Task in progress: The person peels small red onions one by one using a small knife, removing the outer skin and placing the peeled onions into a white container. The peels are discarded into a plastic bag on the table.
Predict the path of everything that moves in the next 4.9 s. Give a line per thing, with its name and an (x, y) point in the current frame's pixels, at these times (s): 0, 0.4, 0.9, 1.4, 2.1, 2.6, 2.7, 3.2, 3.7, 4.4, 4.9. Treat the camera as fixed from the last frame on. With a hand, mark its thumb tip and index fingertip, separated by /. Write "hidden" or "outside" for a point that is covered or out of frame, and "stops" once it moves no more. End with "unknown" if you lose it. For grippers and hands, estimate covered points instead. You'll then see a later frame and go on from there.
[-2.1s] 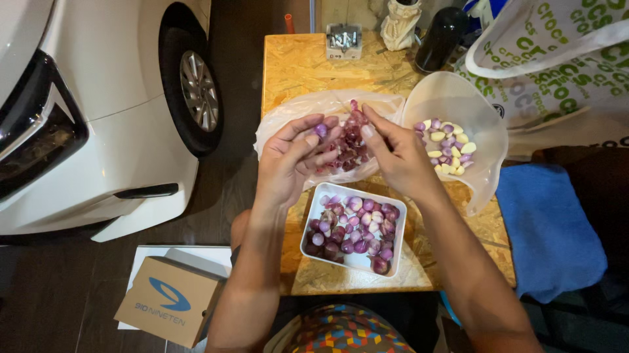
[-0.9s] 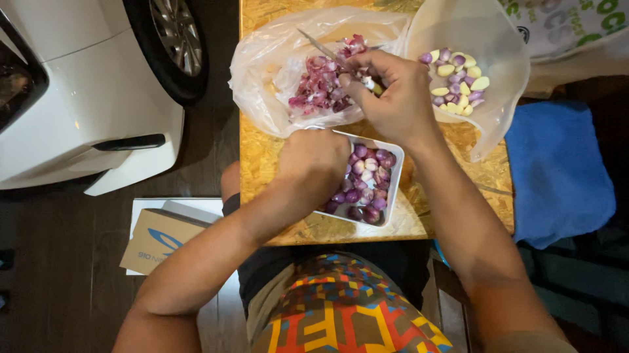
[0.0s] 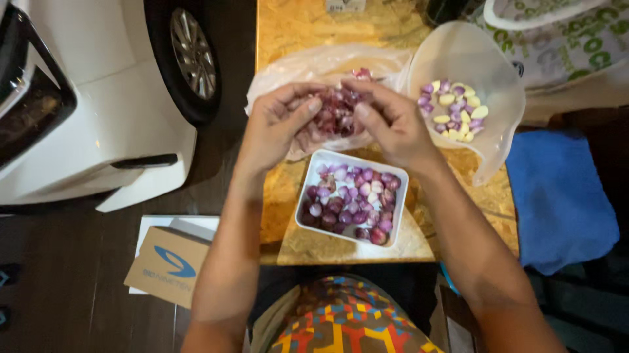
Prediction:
small paring knife: (339, 95) (325, 107) (328, 107) (325, 96) (331, 96) (344, 75) (341, 76) (348, 70) (337, 77) (329, 88) (341, 82)
left hand: (316, 102)/(326, 88) (311, 104)/(322, 88) (308, 102)/(325, 101) (318, 103)/(331, 90) (315, 102)/(324, 94) (307, 102)/(317, 83) (306, 103)/(317, 85) (322, 96)/(320, 78) (323, 98)/(326, 78) (323, 99)/(331, 87) (310, 93)/(327, 76)
right hand: (358, 109)/(347, 84) (344, 121)/(336, 83) (342, 120)/(332, 82) (340, 111)/(332, 83) (347, 108)/(337, 92) (364, 91)/(346, 82) (360, 91)/(345, 79) (349, 91)/(355, 84) (349, 94)/(339, 66) (345, 106)/(331, 77) (361, 96)/(344, 85)

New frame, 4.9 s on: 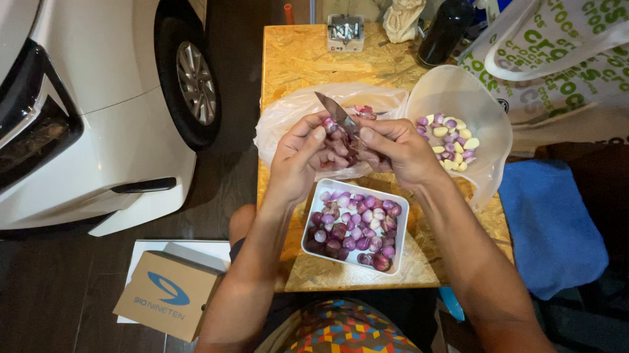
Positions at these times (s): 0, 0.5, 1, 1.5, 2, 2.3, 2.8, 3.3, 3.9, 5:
small paring knife: (346, 121) (355, 109) (349, 117) (329, 140) (322, 133) (338, 123) (345, 121) (349, 114) (341, 120) (326, 126)
small red onion: (329, 126) (317, 128) (324, 131) (325, 130) (328, 136) (325, 133) (322, 133) (316, 134) (321, 132) (322, 134)
left hand: (319, 130)/(333, 115) (306, 129)/(325, 116) (319, 139)/(325, 123) (316, 138)/(329, 136) (318, 139)/(329, 134) (317, 139)/(329, 125) (315, 137)/(325, 119) (308, 138)/(314, 124) (319, 144)/(317, 121) (320, 139)/(320, 127)
right hand: (364, 133)/(347, 122) (371, 124)/(357, 110) (355, 138)/(367, 133) (348, 153)/(336, 121) (345, 146)/(336, 124) (359, 133)/(338, 128) (366, 129)/(346, 137) (368, 124)/(352, 136) (343, 142)/(347, 118) (347, 141)/(331, 125)

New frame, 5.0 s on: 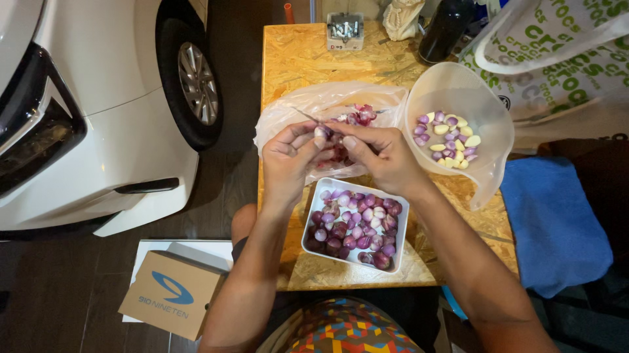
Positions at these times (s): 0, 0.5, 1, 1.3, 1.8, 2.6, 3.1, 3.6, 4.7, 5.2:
small paring knife: (324, 125) (323, 123) (321, 129) (326, 120) (333, 116) (320, 137) (327, 130) (329, 128) (327, 126) (338, 121)
right hand: (346, 140)/(330, 124) (347, 146)/(333, 119) (343, 145)/(329, 122) (345, 137)/(331, 121) (351, 131)/(336, 117) (344, 153)/(331, 119) (342, 144)/(329, 121) (350, 143)/(335, 127) (348, 145)/(334, 127) (359, 138)/(343, 123)

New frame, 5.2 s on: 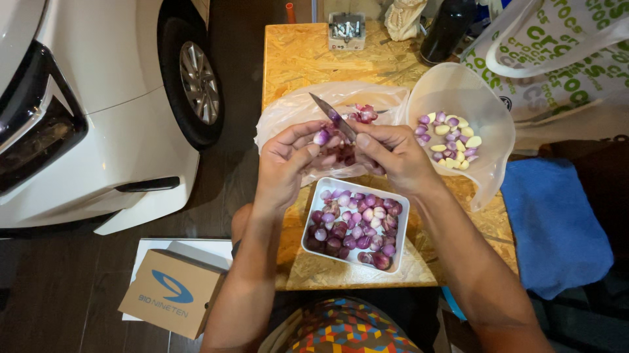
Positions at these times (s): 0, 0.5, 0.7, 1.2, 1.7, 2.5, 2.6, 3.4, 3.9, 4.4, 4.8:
small paring knife: (339, 122) (364, 121) (345, 111) (345, 96) (337, 92) (317, 97) (321, 96) (320, 143) (317, 133) (336, 99) (336, 102)
translucent plastic bag of peels: (332, 116) (332, 116) (332, 116) (324, 127) (320, 134) (311, 121) (311, 122) (323, 121) stops
small red onion: (321, 137) (312, 136) (311, 135) (314, 131) (303, 132) (296, 147) (299, 140) (320, 131) (314, 135) (308, 137) (345, 185)
left hand: (317, 145)/(323, 125) (300, 131)/(318, 123) (299, 131)/(318, 122) (305, 132)/(319, 118) (312, 142)/(312, 115) (311, 173)/(308, 137) (314, 168)/(308, 127) (310, 142)/(320, 121) (310, 141)/(321, 126) (299, 143)/(301, 112) (345, 201)/(345, 183)
right hand: (361, 138)/(344, 124) (359, 135)/(356, 118) (352, 124)/(359, 119) (349, 108)/(364, 115) (348, 113)/(358, 106) (342, 113)/(347, 107) (338, 117)/(353, 108) (340, 155)/(326, 120) (340, 145)/(326, 124) (358, 111)/(341, 105) (349, 119)/(355, 113)

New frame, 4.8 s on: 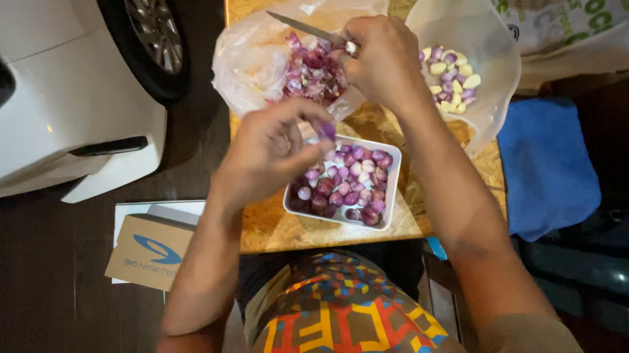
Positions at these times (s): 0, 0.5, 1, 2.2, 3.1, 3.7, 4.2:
small paring knife: (316, 32) (321, 41) (326, 35) (302, 61) (304, 41) (319, 29) (307, 45)
small red onion: hidden hidden (301, 84) (292, 65) (298, 59) (296, 68) (293, 61)
left hand: (327, 149)/(326, 128) (318, 158)/(317, 157) (306, 81)/(311, 92) (292, 67)/(300, 44) (292, 66)/(301, 45) (291, 76)/(301, 52) (288, 68)/(286, 49)
right hand: (332, 53)/(339, 46) (330, 52)/(344, 48) (328, 54)/(354, 50) (324, 76)/(307, 33) (331, 56)/(310, 45) (343, 46)/(326, 34) (331, 63)/(330, 29)

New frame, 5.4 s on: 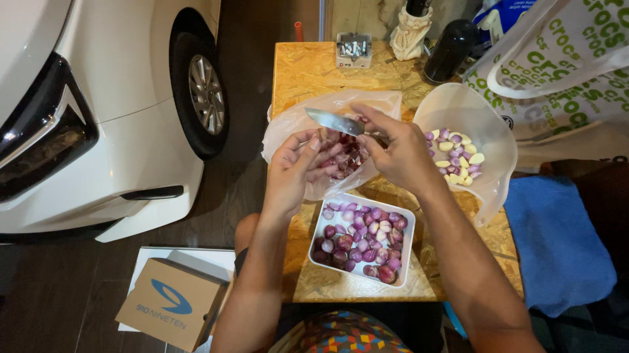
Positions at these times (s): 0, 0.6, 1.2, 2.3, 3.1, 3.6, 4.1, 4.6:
small paring knife: (343, 125) (330, 138) (330, 134) (353, 117) (344, 129) (331, 138) (338, 129) (339, 125)
small red onion: (316, 136) (320, 131) (324, 135) (311, 133) (324, 135) (327, 135) (329, 138) (324, 139)
left hand: (314, 140)/(323, 133) (315, 141)/(330, 134) (325, 143)/(333, 126) (296, 133)/(321, 131) (320, 143)/(324, 125) stops
right hand: (363, 140)/(356, 105) (347, 152)/(336, 122) (343, 149)/(334, 125) (369, 126)/(352, 121) (350, 145)/(350, 132) (346, 151)/(332, 127) (358, 138)/(340, 129) (361, 137)/(344, 125)

